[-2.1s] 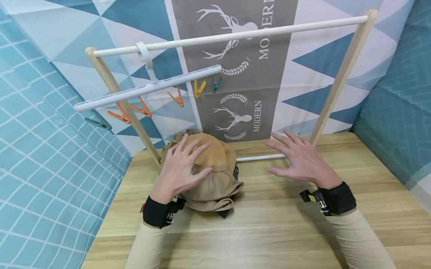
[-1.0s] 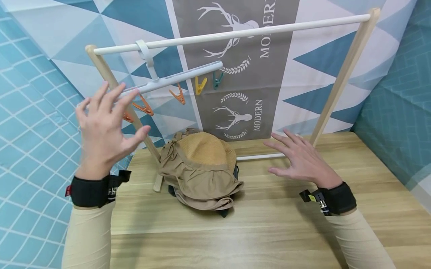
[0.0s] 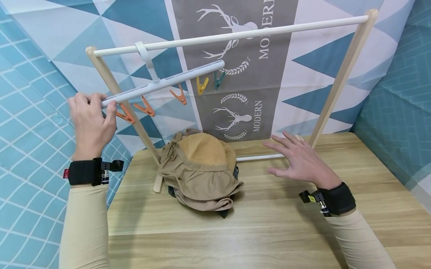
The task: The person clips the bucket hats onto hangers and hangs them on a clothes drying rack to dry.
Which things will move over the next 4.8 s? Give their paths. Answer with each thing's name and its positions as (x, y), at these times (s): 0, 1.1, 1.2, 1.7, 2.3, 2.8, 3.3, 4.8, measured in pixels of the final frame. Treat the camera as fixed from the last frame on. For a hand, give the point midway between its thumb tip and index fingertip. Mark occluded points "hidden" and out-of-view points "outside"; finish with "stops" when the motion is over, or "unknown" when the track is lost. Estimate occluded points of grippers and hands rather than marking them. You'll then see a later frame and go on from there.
light blue clip hanger with colored pegs: (156, 84) (189, 83) (190, 83) (194, 82) (198, 82) (200, 81) (205, 82) (246, 77)
left hand: (103, 99) (134, 90) (136, 90) (139, 88) (142, 88) (146, 88) (153, 86) (155, 104)
right hand: (264, 157) (265, 156) (266, 154) (269, 124) (276, 77) (269, 65) (261, 72) (309, 69)

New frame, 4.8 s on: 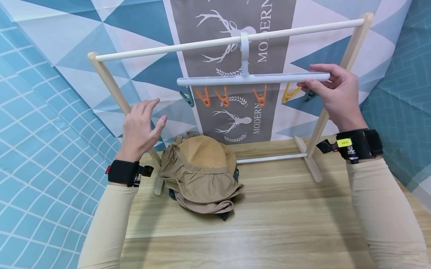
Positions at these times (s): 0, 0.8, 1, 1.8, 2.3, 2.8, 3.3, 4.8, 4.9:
light blue clip hanger with colored pegs: (245, 79) (256, 77) (257, 76) (258, 77) stops
left hand: (155, 107) (173, 119) (176, 123) (187, 133) (189, 136) (189, 141) stops
right hand: (306, 71) (318, 79) (317, 83) (326, 89) (321, 102) (310, 116) (320, 110) (319, 95) (316, 96)

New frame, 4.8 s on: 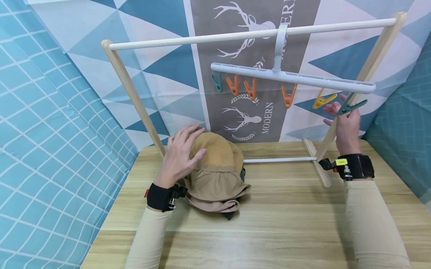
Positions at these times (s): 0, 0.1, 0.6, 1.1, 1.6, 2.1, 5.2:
right hand: (336, 97) (333, 98) (335, 110) (339, 111) (339, 111) (341, 114) unknown

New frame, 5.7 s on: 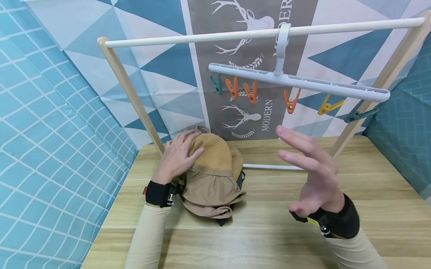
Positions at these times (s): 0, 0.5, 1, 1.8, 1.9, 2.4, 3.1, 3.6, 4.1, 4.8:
tan bucket hat with yellow woven crown: (209, 171) (209, 171) (209, 171) (209, 171) (209, 171) (209, 170) (209, 161) (210, 154) (214, 148) (222, 148)
left hand: (198, 142) (196, 141) (184, 140) (188, 148) (190, 150) (189, 157) (184, 148) (180, 138) (177, 137) (185, 139)
right hand: (284, 179) (250, 170) (251, 168) (256, 164) (256, 163) (256, 162) (260, 154) (268, 137) (259, 136) (244, 163)

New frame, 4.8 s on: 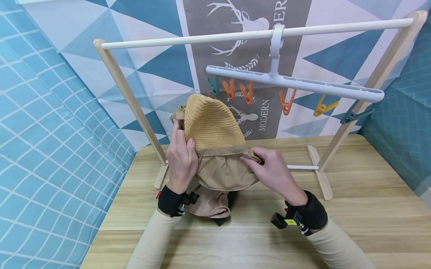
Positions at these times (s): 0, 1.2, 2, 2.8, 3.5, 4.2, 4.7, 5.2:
tan bucket hat with yellow woven crown: (215, 146) (238, 137) (236, 159) (226, 141) (236, 141) (238, 152) (230, 160) (227, 161)
left hand: (183, 139) (186, 130) (211, 146) (182, 132) (200, 137) (216, 140) (222, 150) (218, 147)
right hand: (241, 162) (268, 145) (259, 160) (254, 144) (262, 140) (267, 151) (257, 161) (254, 157)

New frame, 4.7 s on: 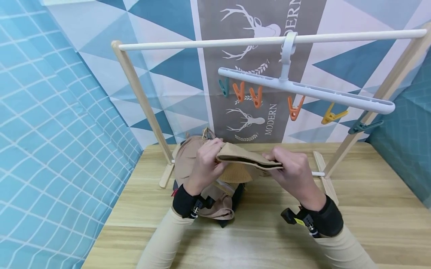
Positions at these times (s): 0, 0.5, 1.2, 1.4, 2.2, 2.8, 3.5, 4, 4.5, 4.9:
tan bucket hat with yellow woven crown: (244, 161) (243, 161) (235, 154) (237, 155) (248, 155) (249, 161) (241, 144) (240, 141) (243, 146) (246, 145)
left hand: (230, 152) (226, 148) (214, 144) (217, 146) (203, 138) (222, 152) (196, 136) (185, 135) (188, 138) (193, 138)
right hand: (266, 163) (262, 159) (270, 148) (274, 146) (284, 144) (274, 152) (300, 135) (284, 141) (284, 148) (291, 147)

